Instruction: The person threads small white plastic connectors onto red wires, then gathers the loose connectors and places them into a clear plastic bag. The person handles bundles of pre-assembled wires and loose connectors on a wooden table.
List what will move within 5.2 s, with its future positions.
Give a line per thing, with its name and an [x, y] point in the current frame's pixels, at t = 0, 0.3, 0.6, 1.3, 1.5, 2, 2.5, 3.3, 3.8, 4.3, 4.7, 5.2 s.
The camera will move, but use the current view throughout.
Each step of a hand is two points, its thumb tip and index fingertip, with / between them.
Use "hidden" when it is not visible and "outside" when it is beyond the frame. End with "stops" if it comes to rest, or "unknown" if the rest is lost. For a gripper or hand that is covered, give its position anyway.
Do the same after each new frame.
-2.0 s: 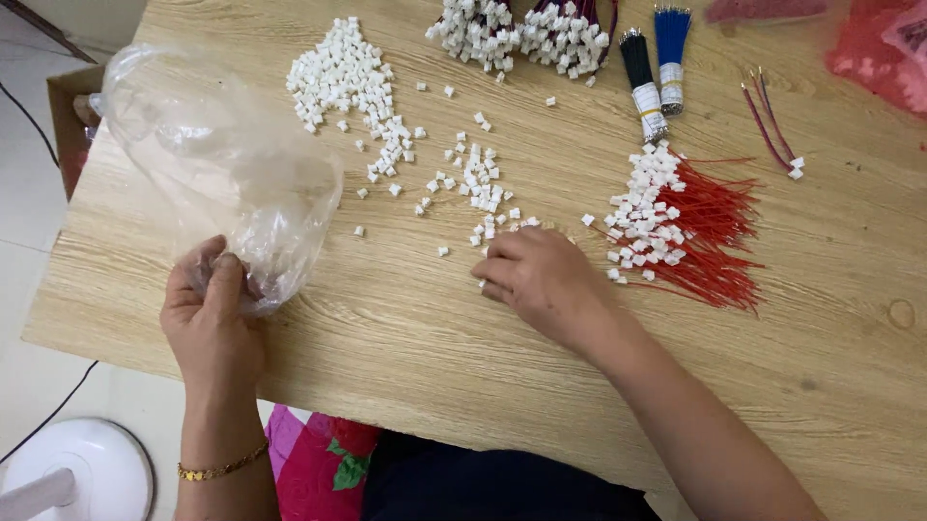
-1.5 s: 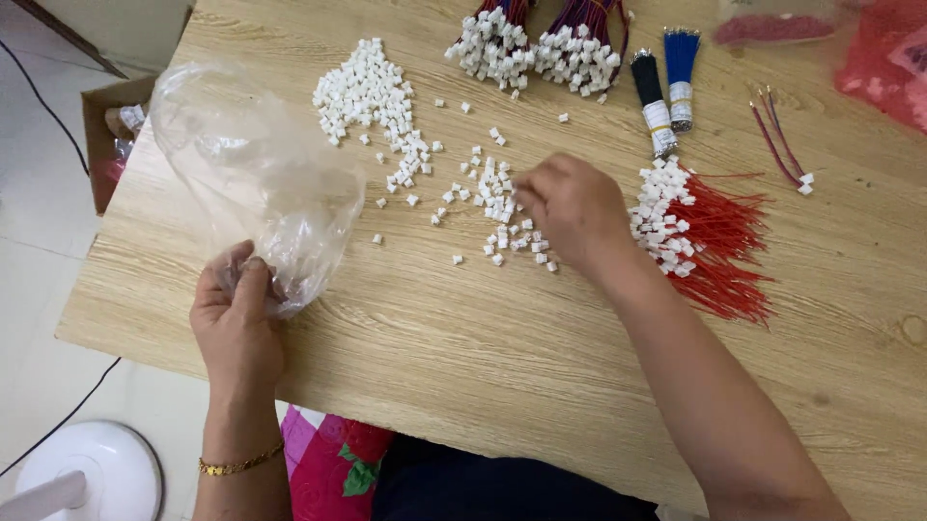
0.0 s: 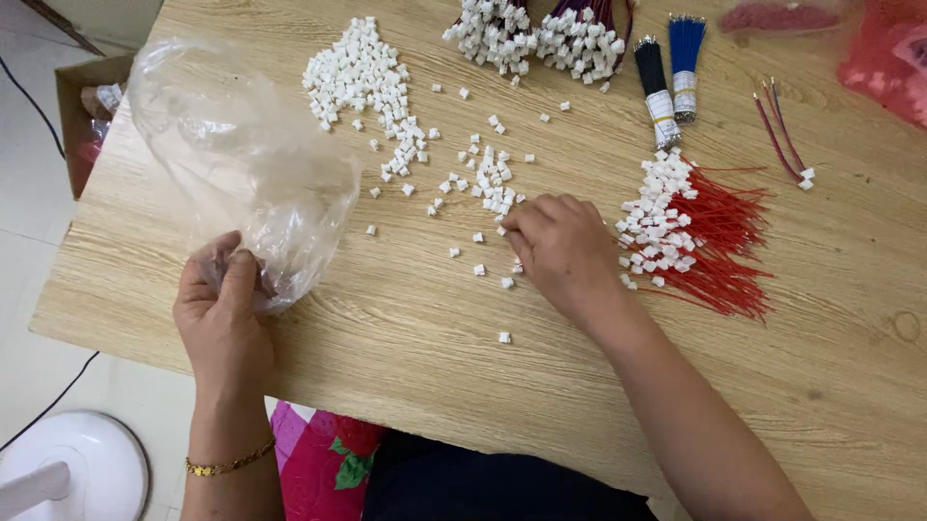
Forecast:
small white plastic connector: hidden hidden hidden hidden hidden hidden hidden hidden [501, 209] [384, 233] stops
right hand: [506, 238]/[506, 225] [493, 238]/[500, 238] [449, 233]/[455, 230] [421, 218]/[431, 221] [439, 234]/[453, 237] [429, 230]/[400, 201] [536, 234]/[513, 238] [532, 223]/[519, 205] [501, 215]/[511, 210] [511, 212]/[495, 199] [539, 208]/[525, 204] [526, 236]/[519, 225]

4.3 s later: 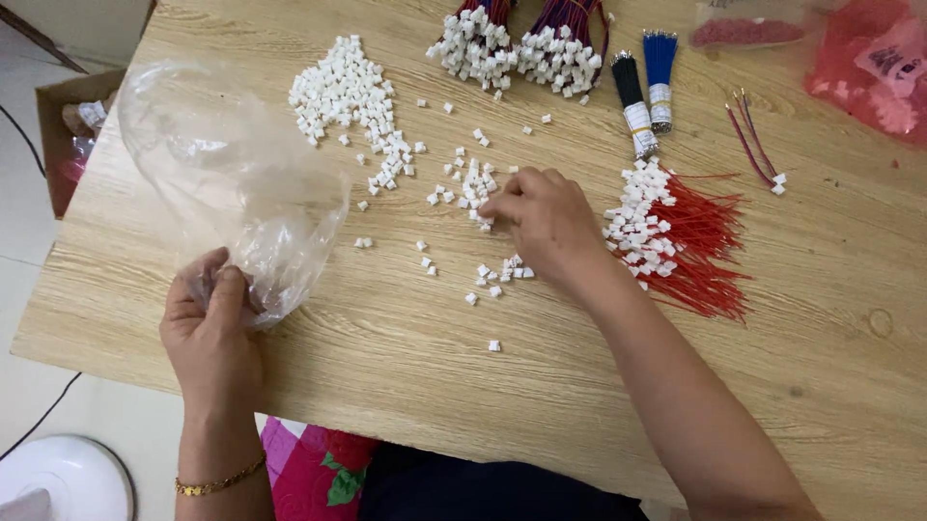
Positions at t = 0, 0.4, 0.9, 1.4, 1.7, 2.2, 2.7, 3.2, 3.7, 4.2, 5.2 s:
right hand: [500, 224]/[483, 212] [526, 219]/[513, 216] [515, 247]/[508, 236] [544, 235]/[510, 217] [532, 224]/[517, 226] [520, 219]/[503, 206] [528, 216]/[514, 206] [496, 220]/[490, 198] [518, 212]/[511, 210] [495, 230]/[489, 222] [449, 214]/[430, 212]

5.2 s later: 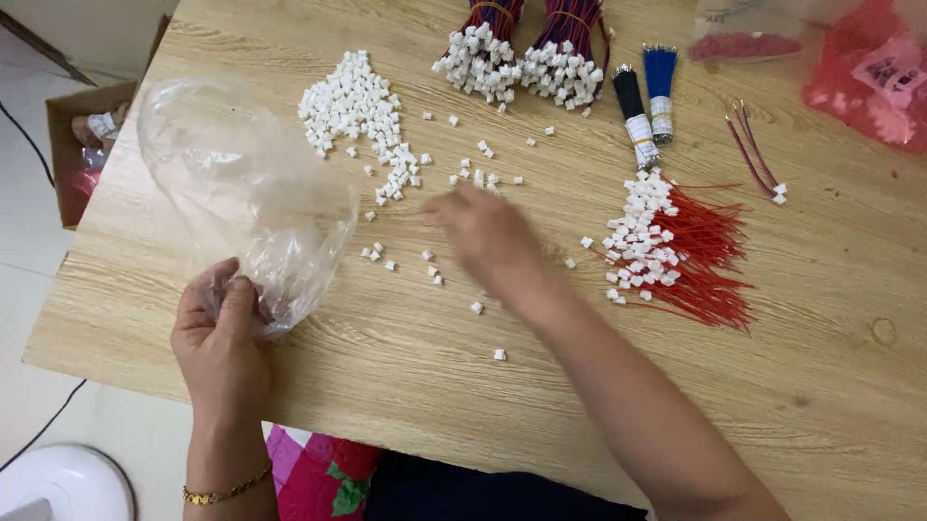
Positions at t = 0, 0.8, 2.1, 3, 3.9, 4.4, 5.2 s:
right hand: [451, 220]/[432, 217] [502, 225]/[502, 219] [498, 225]/[495, 233] [454, 216]/[462, 214] [503, 185]/[497, 180] [475, 201]/[475, 196] [477, 205]/[474, 207]

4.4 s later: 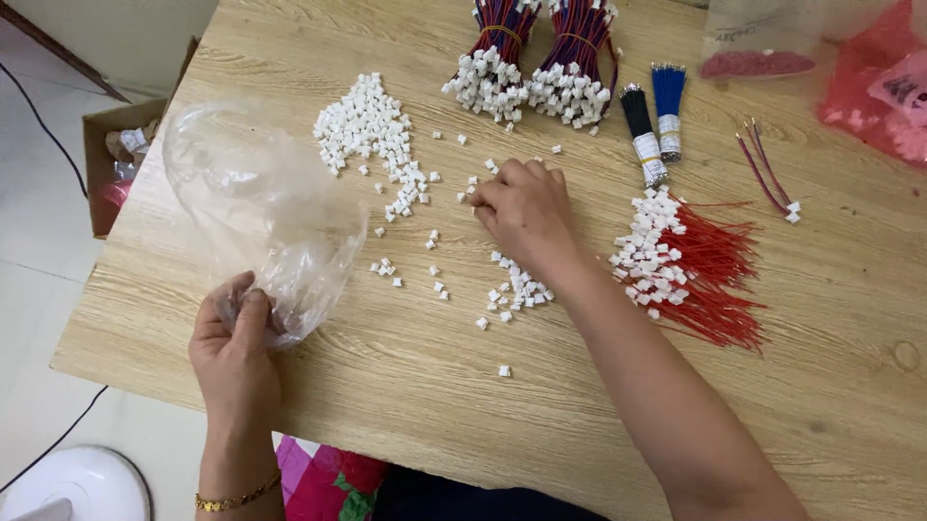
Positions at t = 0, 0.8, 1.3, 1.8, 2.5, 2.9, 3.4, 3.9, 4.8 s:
right hand: [480, 213]/[480, 209] [482, 218]/[479, 220] [511, 193]/[491, 192] [502, 209]/[493, 200] [489, 239]/[492, 229] [420, 212]/[426, 199] [440, 198]/[439, 185] [423, 188]/[423, 174] [469, 230]/[477, 227]

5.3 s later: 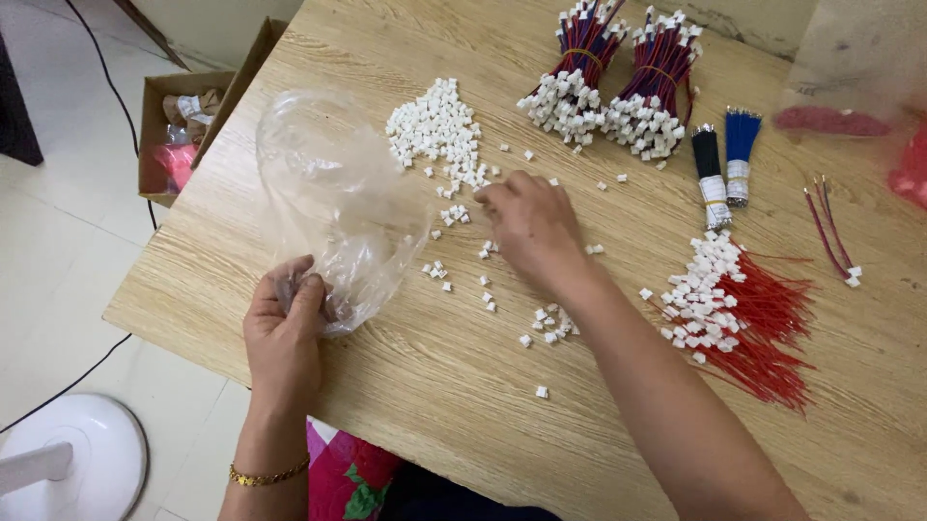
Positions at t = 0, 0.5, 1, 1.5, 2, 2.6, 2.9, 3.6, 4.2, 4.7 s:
right hand: [493, 219]/[480, 207] [551, 231]/[543, 219] [608, 203]/[598, 187] [554, 187]/[561, 193] [598, 222]/[589, 225] [631, 194]/[630, 181] [584, 172]/[569, 174] [616, 191]/[599, 170] [524, 207]/[503, 195] [654, 225]/[639, 209]

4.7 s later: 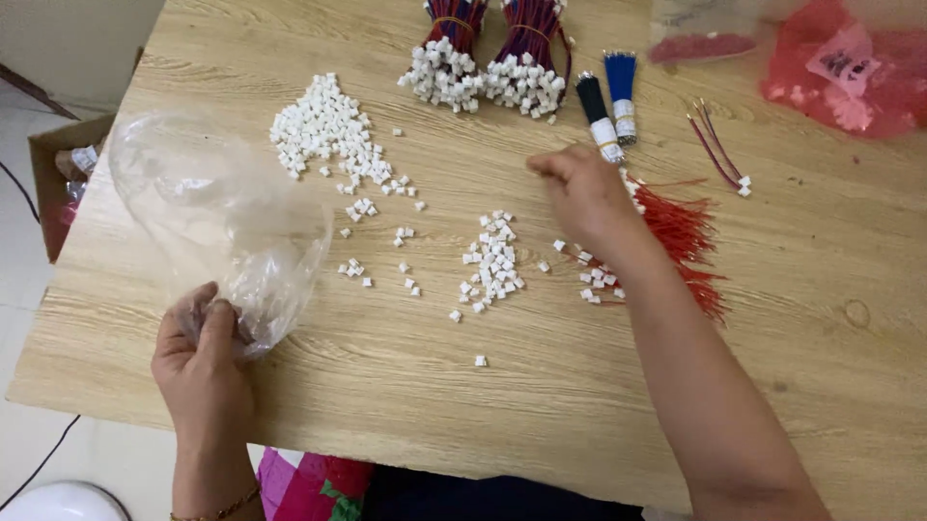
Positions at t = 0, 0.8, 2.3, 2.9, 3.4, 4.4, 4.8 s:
small white plastic connector: [543, 266] [543, 266] [543, 266] hidden hidden [540, 268] [503, 246]
right hand: [544, 178]/[530, 166] [525, 226]/[505, 227] [494, 198]/[493, 184] [501, 245]/[490, 238] [472, 244]/[479, 240] [542, 272]/[537, 258] [505, 251]/[507, 245]

